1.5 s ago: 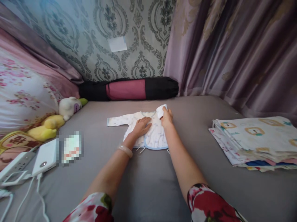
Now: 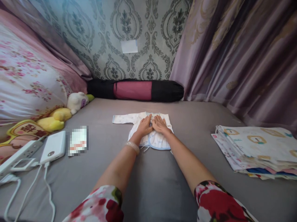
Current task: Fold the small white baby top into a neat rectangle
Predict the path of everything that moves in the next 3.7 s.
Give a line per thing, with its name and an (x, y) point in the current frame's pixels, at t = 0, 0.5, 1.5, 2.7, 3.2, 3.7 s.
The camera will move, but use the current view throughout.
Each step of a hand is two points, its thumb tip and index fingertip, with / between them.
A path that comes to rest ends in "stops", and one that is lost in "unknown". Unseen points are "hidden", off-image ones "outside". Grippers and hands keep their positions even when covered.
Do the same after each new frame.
left hand: (153, 126)/(152, 115) (154, 121)/(151, 115) (147, 120)/(147, 112) (134, 116)/(136, 112) unknown
right hand: (153, 120)/(155, 116) (161, 121)/(163, 116) (151, 123)/(151, 117) (145, 123)/(146, 117) (140, 119)/(139, 118) (136, 118)/(138, 116)

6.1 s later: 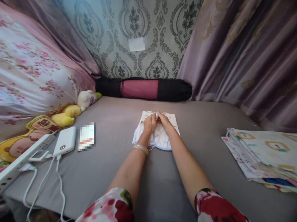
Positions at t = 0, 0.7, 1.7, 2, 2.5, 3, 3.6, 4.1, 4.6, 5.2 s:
left hand: (154, 115)/(158, 116) (146, 121)/(147, 116) (154, 117)/(155, 114) (154, 119)/(154, 115) (153, 118)/(150, 114) (150, 119)/(148, 113) (141, 124)/(139, 126) (142, 125)/(138, 127) (141, 142)/(139, 129) (137, 136)/(140, 134)
right hand: (157, 112)/(155, 116) (164, 118)/(162, 113) (159, 117)/(156, 116) (156, 120)/(155, 117) (160, 119)/(161, 116) (160, 119)/(161, 116) (174, 127)/(176, 128) (175, 126)/(177, 126) (177, 141)/(174, 138) (178, 141)/(176, 140)

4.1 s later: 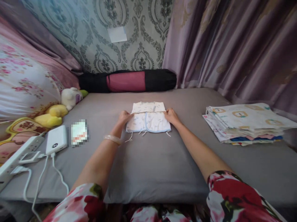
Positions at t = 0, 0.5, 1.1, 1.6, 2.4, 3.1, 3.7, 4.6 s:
small white baby top with blue trim: (148, 118) (148, 118) (148, 116) (149, 111) (149, 108) stops
left hand: (134, 115)/(131, 117) (134, 128)/(132, 118) (130, 125)/(133, 123) (133, 113)/(135, 112) (134, 107)/(136, 106) (134, 103)/(133, 108) (134, 103)/(133, 108) (147, 108)/(146, 104)
right hand: (164, 112)/(166, 111) (166, 123)/(164, 121) (167, 123)/(165, 123) (167, 112)/(162, 110) (164, 105)/(161, 104) (164, 104)/(164, 104) (165, 103)/(165, 104) (148, 110)/(147, 104)

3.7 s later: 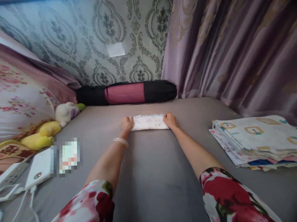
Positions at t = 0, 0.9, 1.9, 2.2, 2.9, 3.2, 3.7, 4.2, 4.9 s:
left hand: (132, 117)/(131, 122) (146, 123)/(146, 118) (139, 123)/(136, 118) (138, 124)/(135, 118) (142, 122)/(139, 117) (142, 122)/(139, 118) (148, 122)/(147, 118) (145, 123)/(144, 119) (132, 123)/(134, 119)
right hand: (166, 116)/(166, 117) (148, 124)/(146, 118) (155, 122)/(156, 116) (161, 122)/(163, 116) (154, 121)/(156, 116) (154, 121)/(156, 116) (150, 122)/(150, 117) (150, 122)/(150, 118) (142, 122)/(143, 118)

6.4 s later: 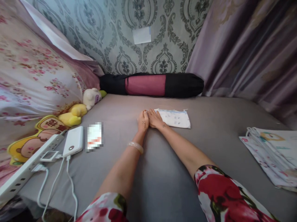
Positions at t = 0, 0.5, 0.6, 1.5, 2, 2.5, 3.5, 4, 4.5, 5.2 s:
small white baby top with blue trim: (168, 118) (169, 119) (169, 119) (167, 118) (167, 118) (167, 118) (167, 119) (167, 118) (171, 112) (170, 130)
left hand: (145, 112)/(147, 111) (157, 118)/(159, 113) (158, 119)/(159, 114) (159, 120)/(159, 115) (159, 120)/(159, 115) (159, 116)/(157, 116) (154, 114)/(154, 112) (153, 111)/(156, 109) (153, 108)/(155, 106) (149, 132)/(154, 130)
right hand: (148, 117)/(148, 111) (160, 117)/(159, 112) (160, 118)/(159, 113) (167, 118)/(167, 113) (170, 117)/(171, 112) (176, 118)/(177, 114) (180, 118)/(180, 116) (183, 114)/(181, 112) (191, 110)/(189, 108) (196, 137)/(189, 135)

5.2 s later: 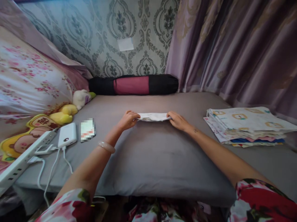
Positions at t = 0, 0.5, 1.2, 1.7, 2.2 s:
left hand: (136, 120)/(141, 119) (138, 122)/(142, 119) (151, 120)/(150, 115) stops
right hand: (172, 120)/(167, 119) (168, 122)/(162, 122) (152, 120)/(152, 115) (154, 120)/(154, 114) (155, 120)/(155, 114)

